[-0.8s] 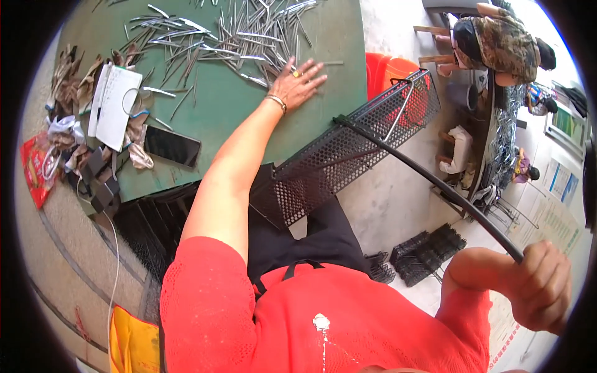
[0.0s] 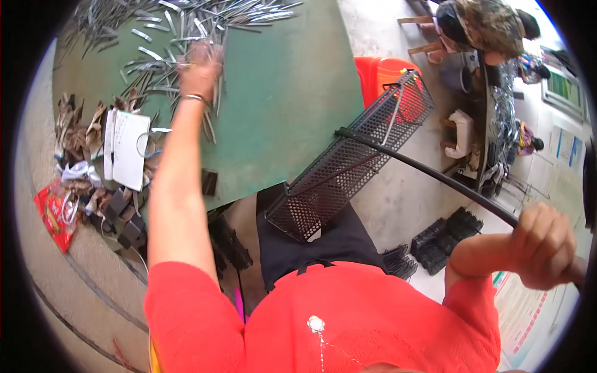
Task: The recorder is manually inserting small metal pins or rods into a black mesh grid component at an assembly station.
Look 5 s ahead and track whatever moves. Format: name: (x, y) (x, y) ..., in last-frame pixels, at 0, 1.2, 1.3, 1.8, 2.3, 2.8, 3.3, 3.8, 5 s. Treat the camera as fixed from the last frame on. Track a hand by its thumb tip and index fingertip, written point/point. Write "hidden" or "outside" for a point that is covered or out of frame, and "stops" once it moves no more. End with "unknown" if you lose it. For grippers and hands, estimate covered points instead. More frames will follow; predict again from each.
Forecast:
black mesh rack with long hooked rod: (353, 157) (319, 125) (310, 122) stops
left hand: (213, 69)/(221, 52) (239, 199)/(224, 193) (242, 218)/(237, 212) (276, 267)/(271, 261) (286, 266)/(282, 259) (284, 292)/(280, 291) (289, 300)/(285, 296) (290, 302)/(285, 297) (257, 302)/(255, 298)
right hand: (563, 255)/(549, 260) (568, 138)/(515, 69) (460, 186)/(477, 91) (366, 226)/(368, 219) (369, 249)/(369, 243) (355, 260)/(354, 255) (370, 257)/(370, 253) (355, 259)/(355, 254) (226, 220)/(215, 209)

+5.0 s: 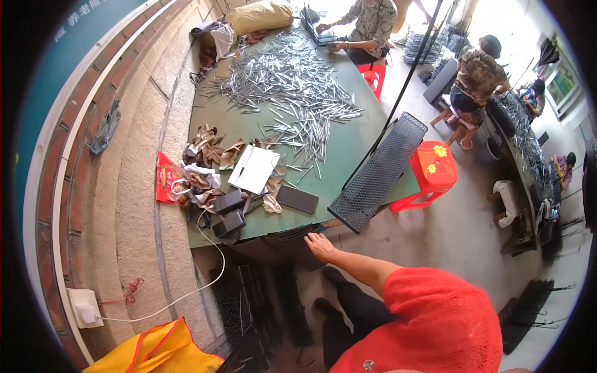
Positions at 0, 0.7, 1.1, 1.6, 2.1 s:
left hand: (311, 371)/(309, 367) outside/(318, 370) (319, 370)/(317, 366) (315, 370)/(313, 367) (298, 357)/(298, 354)
right hand: (313, 249)/(306, 237) (317, 251)/(310, 239) (315, 246)/(310, 237) (313, 248)/(312, 243) (339, 290)/(341, 289)

